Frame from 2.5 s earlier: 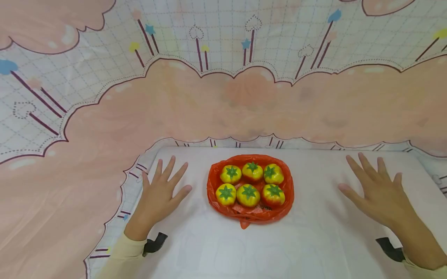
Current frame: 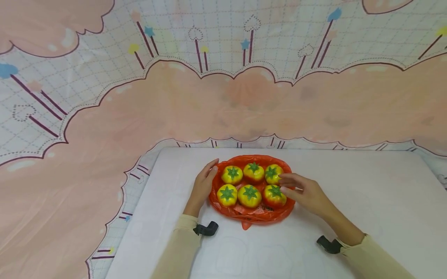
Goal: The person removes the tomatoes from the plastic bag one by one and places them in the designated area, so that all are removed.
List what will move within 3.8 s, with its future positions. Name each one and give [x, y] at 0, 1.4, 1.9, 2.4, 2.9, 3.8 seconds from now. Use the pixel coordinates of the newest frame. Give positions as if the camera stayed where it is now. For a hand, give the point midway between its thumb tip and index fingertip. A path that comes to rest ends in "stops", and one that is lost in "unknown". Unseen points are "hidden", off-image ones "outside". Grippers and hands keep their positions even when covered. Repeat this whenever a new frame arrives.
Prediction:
red and yellow tomato: [275, 196] [273, 198] [273, 200] [273, 199] [277, 196] [288, 187]
right hand: [274, 184] [267, 192] [266, 197] [266, 198] [269, 194] [281, 186]

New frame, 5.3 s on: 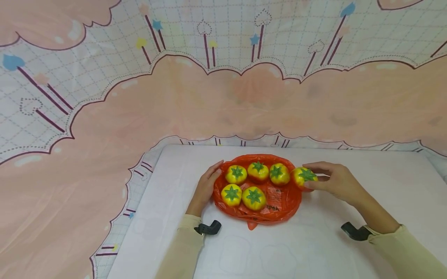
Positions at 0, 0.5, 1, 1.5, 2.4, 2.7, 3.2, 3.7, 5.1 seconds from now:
red and yellow tomato: [305, 178] [308, 177] [311, 175] [314, 173] [316, 170] stops
right hand: [298, 175] [301, 173] [306, 171] [309, 168] [310, 165] stops

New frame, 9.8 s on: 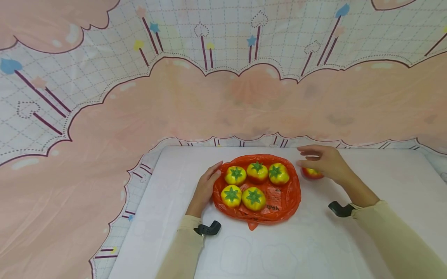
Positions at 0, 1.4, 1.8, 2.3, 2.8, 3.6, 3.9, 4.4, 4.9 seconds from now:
right hand: [292, 156] [274, 163] [272, 163] [270, 164] [268, 165] stops

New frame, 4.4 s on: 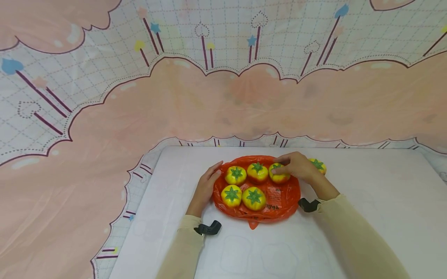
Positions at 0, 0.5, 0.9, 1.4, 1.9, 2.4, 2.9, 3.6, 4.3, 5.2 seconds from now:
mostly yellow tomato: [279, 173] [279, 174] [279, 173] [279, 173] [279, 173] [280, 171] [282, 171] [289, 169] [299, 167] [311, 165]
right hand: [268, 167] [268, 167] [268, 168] [268, 167] [268, 167] [268, 165] [271, 164] [277, 163] [288, 160] [300, 157]

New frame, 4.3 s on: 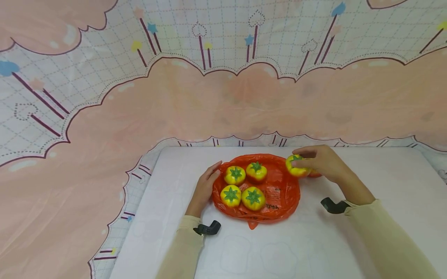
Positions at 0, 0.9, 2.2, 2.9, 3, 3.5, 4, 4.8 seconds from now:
mostly yellow tomato: [298, 166] [310, 164] [324, 162] [333, 162] [334, 161] [338, 161] [339, 163] [338, 166]
right hand: [286, 159] [299, 156] [313, 153] [324, 151] [325, 151] [329, 150] [332, 152] [331, 156]

